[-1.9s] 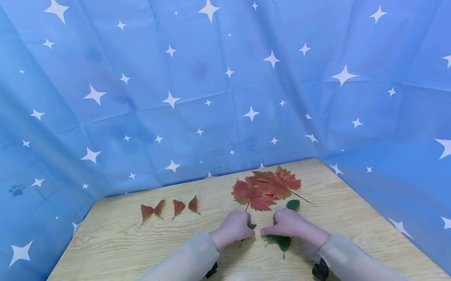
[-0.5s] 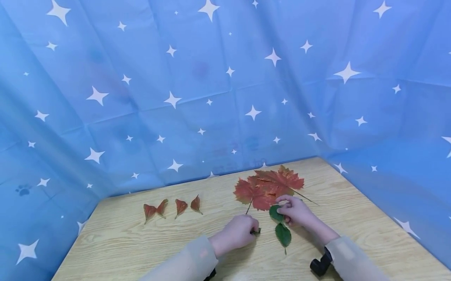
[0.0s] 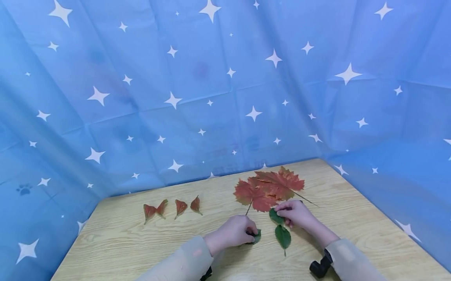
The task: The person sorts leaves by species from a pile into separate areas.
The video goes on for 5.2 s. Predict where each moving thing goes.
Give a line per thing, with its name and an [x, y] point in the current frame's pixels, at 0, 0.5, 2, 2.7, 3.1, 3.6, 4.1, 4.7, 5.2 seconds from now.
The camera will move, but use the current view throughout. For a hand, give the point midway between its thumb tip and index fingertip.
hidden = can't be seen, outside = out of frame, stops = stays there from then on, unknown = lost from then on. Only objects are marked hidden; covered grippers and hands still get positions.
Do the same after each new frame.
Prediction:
green leaf: [256, 236] [253, 235] [226, 225] [184, 223] [159, 229] [133, 244] stops
green leaf: [276, 215] [276, 215] [276, 216] [275, 216] [275, 216] [275, 215] [275, 216] [272, 213] [253, 202]
left hand: [262, 238] [264, 238] [236, 220] [193, 217] [168, 222] [144, 237] [143, 240] [142, 242] [141, 243]
right hand: [281, 212] [282, 212] [281, 212] [280, 211] [280, 211] [280, 212] [280, 211] [277, 209] [258, 198]

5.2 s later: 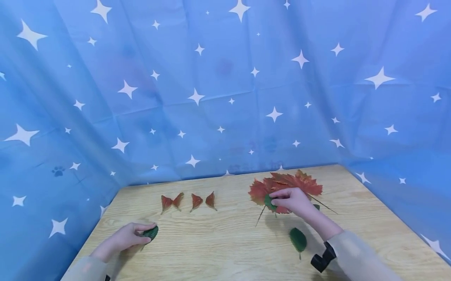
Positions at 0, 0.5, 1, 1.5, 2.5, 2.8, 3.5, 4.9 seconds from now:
green leaf: [271, 203] [244, 205] [215, 216] [187, 221] [169, 230] stops
left hand: [158, 233] [160, 231] [161, 232] [161, 231] [161, 232] [160, 231] [156, 218] [285, 228]
right hand: [276, 199] [249, 203] [220, 214] [192, 219] [174, 231] [174, 232] [175, 223] [320, 202]

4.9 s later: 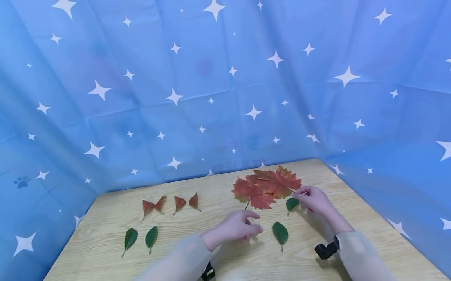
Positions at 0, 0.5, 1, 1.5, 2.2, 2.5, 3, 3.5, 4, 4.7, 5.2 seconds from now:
broad green leaf: [280, 233] [280, 233] [281, 232] [280, 233] [278, 232] [271, 228] [261, 226] [243, 226] [219, 222] [178, 221] [174, 231]
left hand: [267, 224] [280, 225] [286, 226] [288, 230] [286, 229] [279, 225] [270, 222] [251, 222] [226, 217] [186, 216] [182, 225]

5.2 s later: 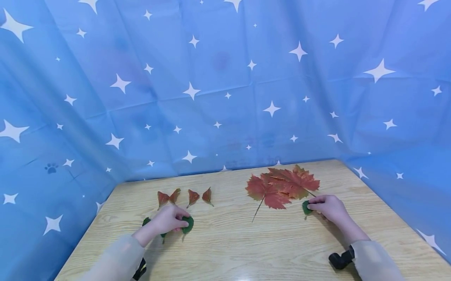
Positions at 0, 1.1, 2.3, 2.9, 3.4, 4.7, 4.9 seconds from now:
small green leaf: [307, 207] [286, 202] [219, 217] [206, 223] [205, 223] [209, 221] [209, 221]
left hand: [195, 220] [196, 226] [196, 226] [196, 226] [197, 226] [216, 214] [238, 215]
right hand: [314, 205] [293, 198] [224, 213] [211, 219] [209, 221] [243, 199] [273, 192]

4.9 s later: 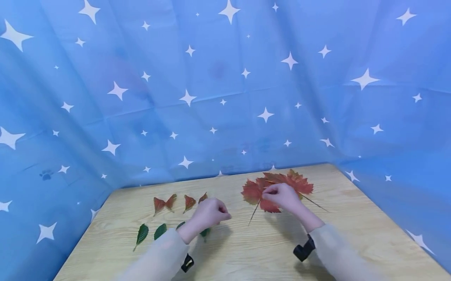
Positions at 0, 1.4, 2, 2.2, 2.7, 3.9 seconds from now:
left hand: [234, 219] [259, 214] [256, 216] [256, 214] [260, 204] [268, 214]
right hand: [268, 196] [320, 201] [322, 207] [325, 207] [315, 201] [310, 204]

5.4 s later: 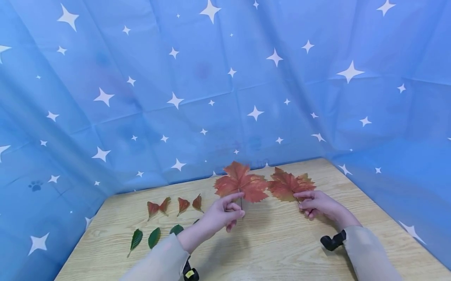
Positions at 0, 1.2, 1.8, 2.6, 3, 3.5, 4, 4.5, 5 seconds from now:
red maple leaf: [240, 184] [241, 208] stops
left hand: [251, 203] [252, 225] [253, 228] [253, 230] [254, 230] [254, 230] [252, 215] [250, 209] [251, 214]

